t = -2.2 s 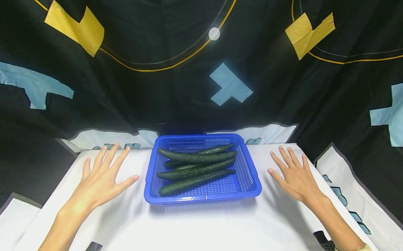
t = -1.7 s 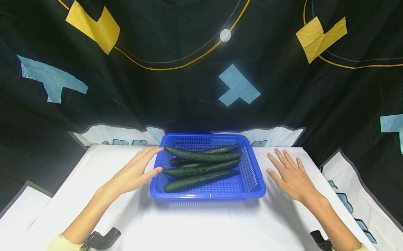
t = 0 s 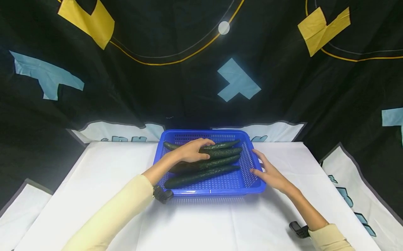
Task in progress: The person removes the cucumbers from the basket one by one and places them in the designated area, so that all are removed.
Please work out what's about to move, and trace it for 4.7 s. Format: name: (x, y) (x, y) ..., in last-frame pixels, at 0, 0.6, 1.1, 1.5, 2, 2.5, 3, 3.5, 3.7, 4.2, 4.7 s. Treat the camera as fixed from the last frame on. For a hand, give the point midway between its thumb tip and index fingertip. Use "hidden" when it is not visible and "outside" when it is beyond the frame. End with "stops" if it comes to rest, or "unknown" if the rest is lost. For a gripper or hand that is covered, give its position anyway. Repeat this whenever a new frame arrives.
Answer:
dark green cucumber: (205, 153) (205, 154) (207, 153) (207, 153) (207, 152) (203, 140) (173, 140) (134, 164) (127, 174) (124, 184) (124, 188)
left hand: (207, 150) (207, 154) (207, 153) (205, 153) (206, 150) (204, 139) (174, 135) (139, 150) (132, 157) (125, 168) (125, 170)

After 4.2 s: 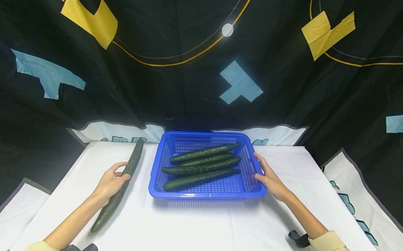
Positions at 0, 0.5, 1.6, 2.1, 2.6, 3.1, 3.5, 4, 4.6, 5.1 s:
left hand: (124, 169) (124, 171) (123, 171) (120, 171) (114, 163) (136, 134) (179, 131) (203, 138) (204, 148) (203, 150)

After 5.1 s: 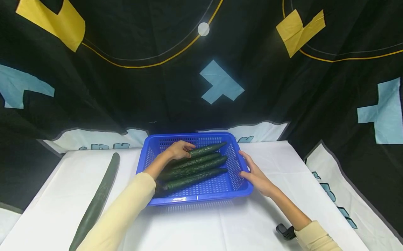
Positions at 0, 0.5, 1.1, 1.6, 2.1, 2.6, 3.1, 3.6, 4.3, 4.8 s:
dark green cucumber: (191, 153) (192, 153) (193, 153) (196, 137) (169, 139) (111, 164) (78, 187) (80, 200) (82, 203) (90, 205)
left hand: (189, 151) (189, 153) (191, 151) (194, 134) (166, 133) (115, 151) (81, 172) (85, 181) (86, 183) (83, 174)

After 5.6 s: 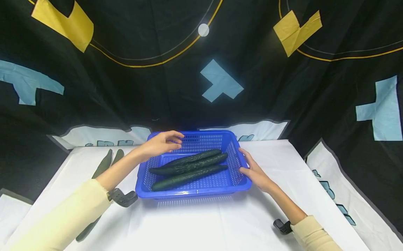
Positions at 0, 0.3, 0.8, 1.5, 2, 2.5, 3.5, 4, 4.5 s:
dark green cucumber: (191, 158) (191, 158) (191, 158) (194, 156) (194, 149) (188, 135) (114, 150) (84, 176) (76, 188)
left hand: (177, 143) (192, 146) (197, 149) (195, 155) (196, 146) (191, 127) (119, 139) (89, 160) (82, 170)

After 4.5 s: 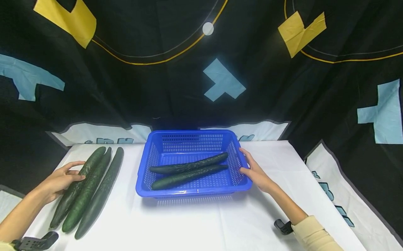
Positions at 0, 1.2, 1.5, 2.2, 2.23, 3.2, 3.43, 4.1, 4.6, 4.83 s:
dark green cucumber: (190, 166) (190, 166) (190, 166) (190, 166) (190, 166) (190, 166) (191, 165) (192, 160) (184, 136) (167, 131)
left hand: (81, 168) (96, 154) (135, 145) (192, 146) (194, 147) (197, 160) (197, 161) (197, 155) (189, 128) (172, 119)

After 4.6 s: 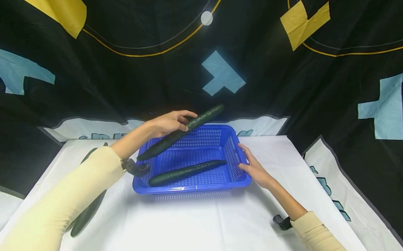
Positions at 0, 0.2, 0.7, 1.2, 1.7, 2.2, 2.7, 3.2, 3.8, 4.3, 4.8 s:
dark green cucumber: (181, 132) (164, 126) (117, 140) (78, 164) (54, 186) (54, 191) stops
left hand: (187, 124) (169, 114) (126, 119) (89, 142) (62, 160) (63, 169) (64, 169) (96, 144) (173, 158) (186, 164) (186, 169)

